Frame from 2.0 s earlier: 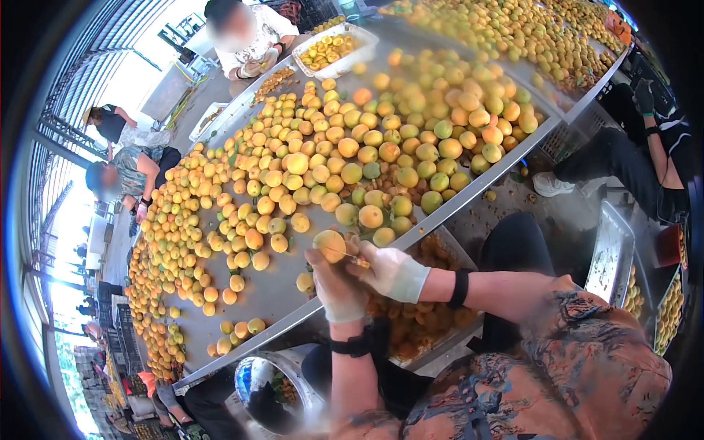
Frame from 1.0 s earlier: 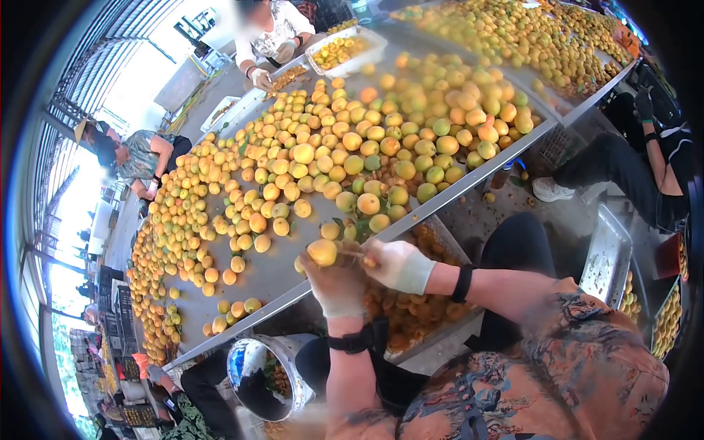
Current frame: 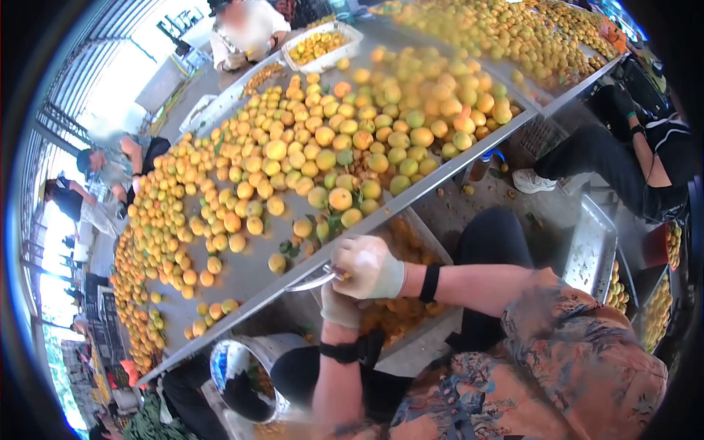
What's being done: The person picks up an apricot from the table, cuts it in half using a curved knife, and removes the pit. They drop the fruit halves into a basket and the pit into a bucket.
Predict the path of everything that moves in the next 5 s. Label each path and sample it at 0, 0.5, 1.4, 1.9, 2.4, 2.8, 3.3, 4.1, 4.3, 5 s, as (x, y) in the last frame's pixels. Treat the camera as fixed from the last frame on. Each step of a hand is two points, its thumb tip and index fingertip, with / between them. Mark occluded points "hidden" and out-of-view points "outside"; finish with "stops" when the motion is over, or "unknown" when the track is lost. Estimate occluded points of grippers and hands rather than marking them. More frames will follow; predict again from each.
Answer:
curved knife with red handle: (328, 275) (364, 201) (355, 193) (356, 166) (329, 252) (346, 200) (341, 187) (314, 204) (317, 212) (305, 239)
yellow-orange apricot: (328, 258) (337, 277) (345, 254) (334, 250) (332, 249) (360, 255) hidden hidden hidden hidden
yellow apricot: (254, 224) (254, 224) (254, 224) (254, 224) (254, 224) (254, 224) (251, 223) (317, 233) (317, 241) (298, 253)
left hand: (331, 265)/(346, 253) (312, 262)/(343, 261) (332, 240)/(343, 228) (314, 235)/(334, 233) (326, 239)/(331, 230) (343, 241)/(365, 240) (258, 219)/(242, 221) (305, 237)/(309, 224) (309, 245)/(312, 230) (283, 263)/(295, 238)
right hand: (335, 274)/(342, 264) (340, 215)/(347, 226) (323, 206)/(322, 205) (332, 176)/(351, 196) (341, 258)/(339, 237) (345, 210)/(352, 197) (333, 195)/(339, 200) (316, 225)/(320, 218) (321, 228)/(322, 225) (309, 245)/(307, 251)

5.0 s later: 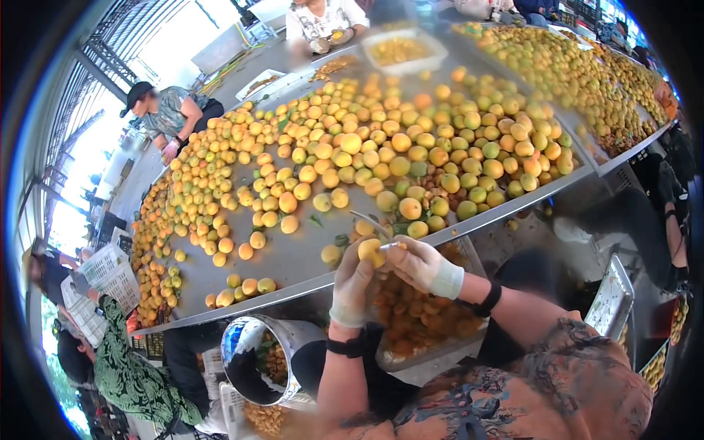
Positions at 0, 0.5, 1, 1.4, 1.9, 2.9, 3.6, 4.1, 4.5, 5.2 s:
curved knife with red handle: (387, 242) (390, 242) (386, 240) (384, 247) (384, 251) (386, 259) (383, 273) (450, 213) (459, 206) (472, 177)
yellow apricot: (372, 253) (375, 251) (363, 248) (364, 240) (368, 236) (366, 246) (385, 265) (398, 278) (418, 270) (396, 237)
left hand: (364, 261)/(374, 239) (377, 257)/(376, 240) (377, 253)/(358, 238) (362, 249)/(360, 227) (357, 238)/(371, 226) (342, 244)/(373, 236) (393, 263)/(398, 251) (377, 261)/(404, 265) (400, 257)/(416, 256) (383, 217)/(390, 220)
right hand: (392, 249)/(384, 254) (391, 252)/(385, 254) (387, 247)/(399, 241) (383, 258)/(387, 254) (380, 259)/(387, 253) (385, 269)/(392, 256) (391, 272)/(397, 269) (429, 219)/(437, 240) (433, 203)/(439, 221) (449, 166)/(457, 196)

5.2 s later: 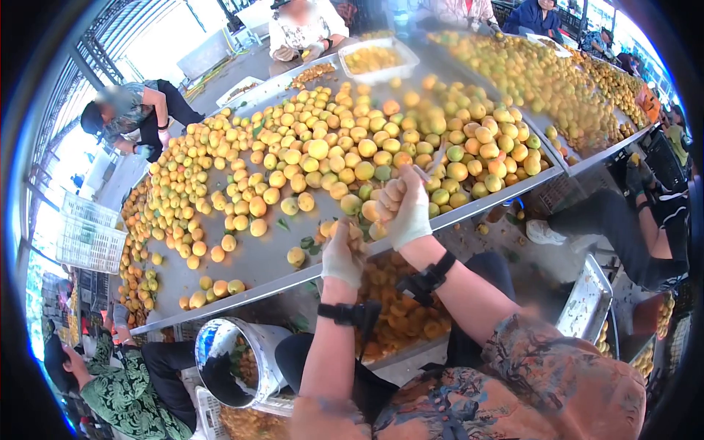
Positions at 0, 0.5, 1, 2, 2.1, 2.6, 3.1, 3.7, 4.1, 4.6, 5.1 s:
curved knife with red handle: (426, 176) (433, 184) (394, 194) (357, 198) (351, 208) (353, 219) (346, 219) (344, 230) (347, 235) (346, 240) (346, 211)
yellow apricot: (354, 236) (375, 231) hidden hidden hidden hidden hidden hidden hidden hidden hidden
large yellow apricot: hidden hidden (313, 171) (340, 197) (344, 202) (331, 223) (325, 221) (320, 222) (329, 228) (323, 229) (330, 236)
left hand: (342, 218)/(349, 220) (380, 242)/(370, 228) (320, 174)/(309, 168) (318, 194)/(350, 198) (319, 200)/(350, 200) (312, 228)/(344, 220) (329, 221)/(325, 215) (303, 222)/(325, 217) (335, 236)/(331, 225) (337, 241)/(310, 210) (326, 237)/(326, 217)
right hand: (403, 166)/(411, 195) (414, 181)/(421, 203) (385, 201)/(383, 215) (357, 200)/(350, 214) (353, 214)/(352, 220) (349, 223)/(352, 235) (347, 229)/(355, 228) (343, 241)/(348, 245) (347, 246)/(358, 243) (344, 251)/(359, 246) (342, 227)/(352, 221)

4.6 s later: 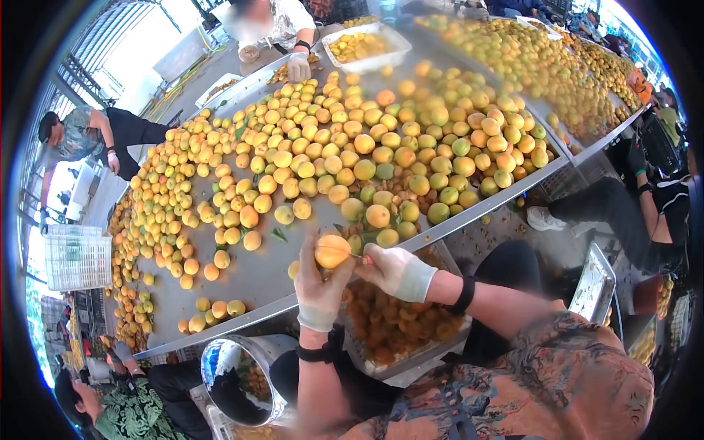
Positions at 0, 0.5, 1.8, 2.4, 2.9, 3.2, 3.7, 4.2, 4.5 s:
curved knife with red handle: (357, 257) (358, 230) (362, 337) (420, 234) (433, 218) (428, 207) (390, 194) (373, 227) (420, 169)
large yellow apricot: (332, 251) (341, 259) hidden (384, 298) (387, 292) (388, 284) (356, 262) (348, 271) (413, 297)
left hand: (348, 261)/(314, 228) (337, 260)/(332, 233) (370, 298)/(379, 287) (394, 302)/(364, 276) (377, 277)/(372, 267) (373, 265)/(397, 269) (339, 239)/(360, 248) (330, 253)/(352, 255) (378, 271)/(380, 265)
right hand: (356, 271)/(371, 262) (356, 250)/(365, 240) (372, 326)/(373, 319) (389, 234)/(393, 235) (396, 218)/(414, 239) (399, 207)/(416, 222) (373, 205)/(379, 219) (361, 238)/(372, 232) (405, 174)/(404, 173)

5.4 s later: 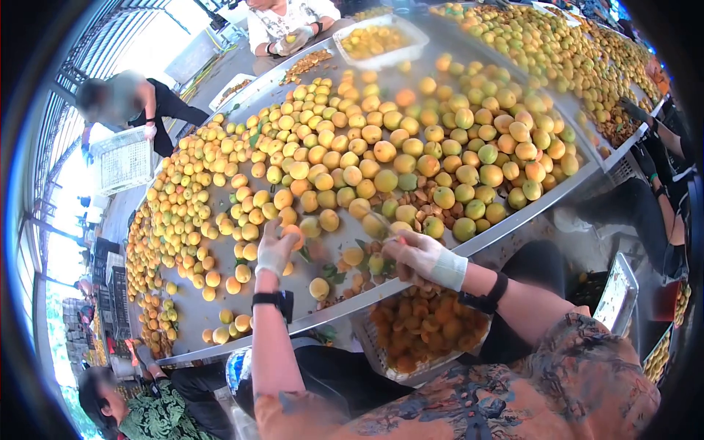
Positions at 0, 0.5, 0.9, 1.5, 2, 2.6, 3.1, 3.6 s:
curved knife with red handle: (394, 239) (378, 261) (376, 275) (376, 280) (385, 291) (390, 308) (406, 264) (412, 290)
orange apricot: (292, 236) (360, 263) (357, 275) (355, 268) (362, 281) (339, 293) (388, 282) (399, 317)
left hand: (294, 235)/(283, 225) (340, 267)/(362, 255) (353, 291)/(362, 260) (343, 279)/(361, 256) (331, 284)/(368, 272) (324, 295)/(350, 282) (399, 301)/(387, 279) (415, 320)/(406, 301)
right hand: (390, 248)/(388, 252) (383, 271)/(378, 276) (385, 291)/(381, 292) (378, 296)/(381, 283) (384, 305)/(396, 292) (395, 321)/(407, 306) (397, 278)/(405, 281) (403, 300)/(410, 295)

